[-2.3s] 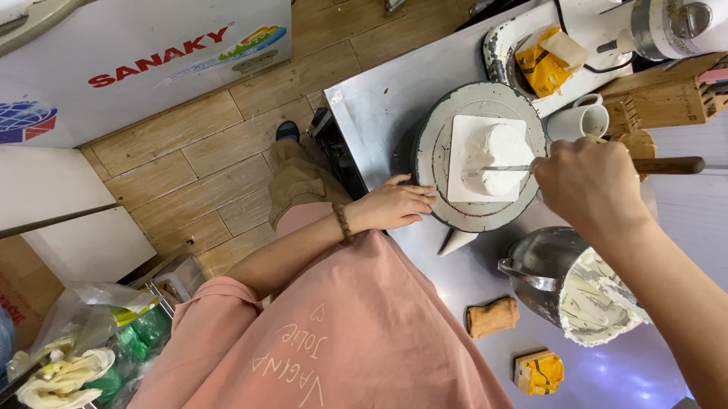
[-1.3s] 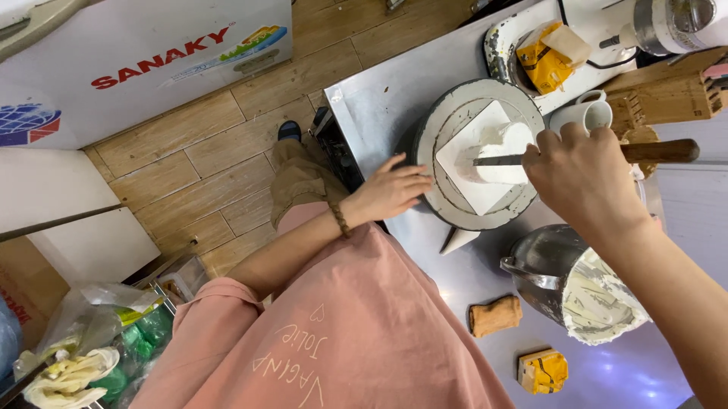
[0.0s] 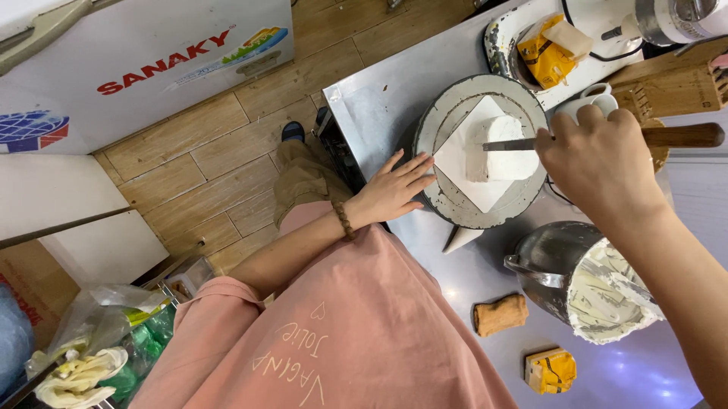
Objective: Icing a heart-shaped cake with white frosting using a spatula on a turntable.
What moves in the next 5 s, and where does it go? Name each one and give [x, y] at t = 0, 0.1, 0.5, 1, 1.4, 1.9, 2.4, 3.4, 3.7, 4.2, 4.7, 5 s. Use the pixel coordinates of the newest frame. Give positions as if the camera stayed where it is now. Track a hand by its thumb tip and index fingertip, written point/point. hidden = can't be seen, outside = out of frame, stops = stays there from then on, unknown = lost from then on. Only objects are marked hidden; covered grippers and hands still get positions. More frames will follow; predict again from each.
wooden-handled metal icing spatula: [597, 141] [601, 145] [601, 170] [600, 163] [602, 163] [589, 170] [590, 186] [587, 189] [592, 183] [594, 179] [595, 168] [593, 193]
left hand: [420, 206]/[431, 177] [419, 205]/[431, 175] [419, 200]/[430, 169] [418, 199]/[430, 168] [416, 195]/[430, 164] [416, 194]/[427, 161] [417, 227]/[437, 201] [428, 220]/[439, 197] [422, 218]/[434, 195] [416, 214]/[427, 190] stops
right hand: [559, 148]/[554, 135] [567, 152]/[566, 144] [570, 175]/[566, 171] [569, 171]/[563, 163] [566, 164]/[561, 157] [549, 171]/[552, 167] [559, 187]/[561, 186] [551, 192]/[553, 189] [555, 182]/[557, 178] [572, 188]/[571, 187] [564, 180]/[568, 177] [566, 197]/[569, 198]

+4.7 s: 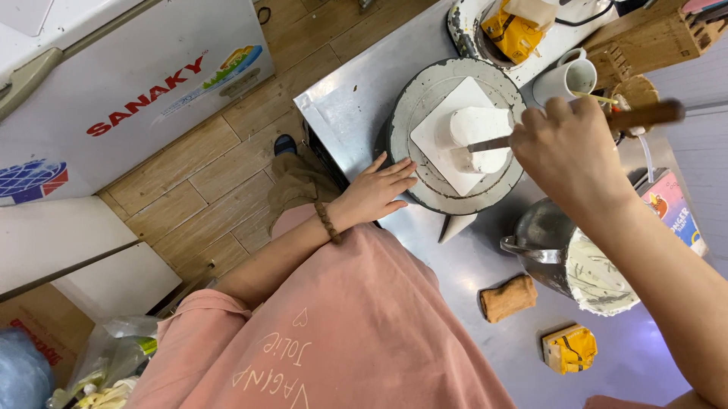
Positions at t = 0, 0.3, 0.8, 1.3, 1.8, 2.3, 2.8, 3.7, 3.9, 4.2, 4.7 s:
wooden-handled metal icing spatula: [566, 130] [570, 155] [555, 157] [548, 139] [598, 170] [512, 207] [485, 224] [479, 196] [481, 197] [471, 201] [477, 204]
white heart-shaped cake on square board: [473, 137] [476, 138] [477, 134] [475, 136] [471, 135] [459, 137] stops
left hand: [405, 205]/[414, 180] [405, 202]/[414, 177] [401, 181]/[410, 156] [405, 192]/[414, 164] [400, 184]/[408, 160] [394, 193]/[404, 161] [399, 213]/[408, 192] [399, 223]/[414, 205] [398, 219]/[412, 204] [395, 209]/[404, 197] [384, 180]/[392, 166]
right hand: [538, 147]/[541, 143] [543, 164]/[547, 164] [526, 167]/[531, 168] [517, 154]/[520, 150] [567, 172]/[546, 140] [503, 238]/[516, 217] [476, 244]/[485, 223] [476, 228]/[482, 205] [480, 223]/[487, 201] [479, 225]/[483, 203] [484, 234]/[490, 213]

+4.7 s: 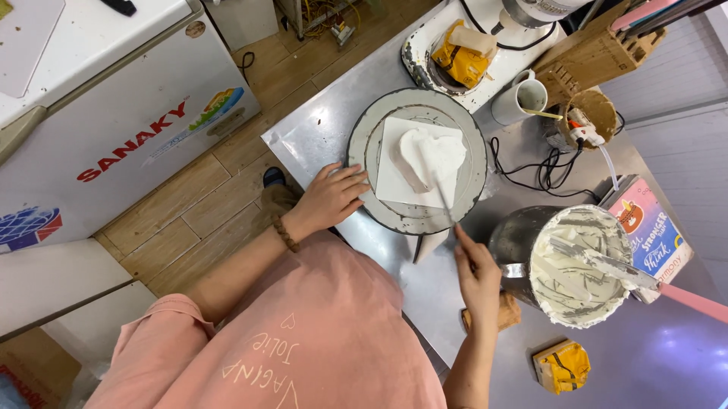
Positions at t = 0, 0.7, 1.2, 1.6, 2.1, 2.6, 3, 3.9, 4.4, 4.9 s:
wooden-handled metal icing spatula: [452, 218] [473, 201] [478, 199] [473, 213] [473, 206] [473, 209] [458, 206] [474, 205] [465, 215] [447, 225]
left hand: [360, 202]/[367, 188] [360, 208]/[366, 194] [362, 210]/[368, 195] [359, 196]/[364, 174] [358, 198]/[364, 181] [357, 200]/[364, 181] [355, 199]/[361, 180] [350, 192]/[346, 156] [353, 196]/[351, 163] [357, 197]/[353, 162]
right hand: [462, 247]/[465, 225] [475, 223]/[479, 203] [479, 223]/[485, 202] [478, 239]/[482, 218] [476, 231]/[478, 209] [481, 235]/[482, 214] [470, 229]/[468, 208] [479, 226]/[479, 204] [477, 236]/[477, 215] [463, 250]/[462, 228]

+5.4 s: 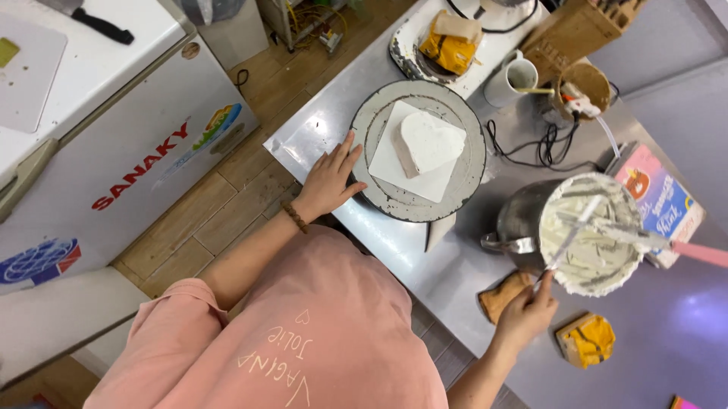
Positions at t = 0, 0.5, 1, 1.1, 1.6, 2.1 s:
wooden-handled metal icing spatula: [552, 267] [502, 327] [545, 278] [523, 290] [438, 299] [471, 244]
left hand: [365, 187]/[358, 146] [365, 179]/[362, 138] [354, 186]/[364, 145] [353, 187]/[365, 146] [351, 191]/[365, 145] [345, 178]/[364, 140]
right hand: [530, 290]/[550, 272] [474, 346]/[501, 333] [529, 289]/[545, 273] [505, 305]/[518, 288] [422, 302]/[453, 296] [457, 253]/[471, 242]

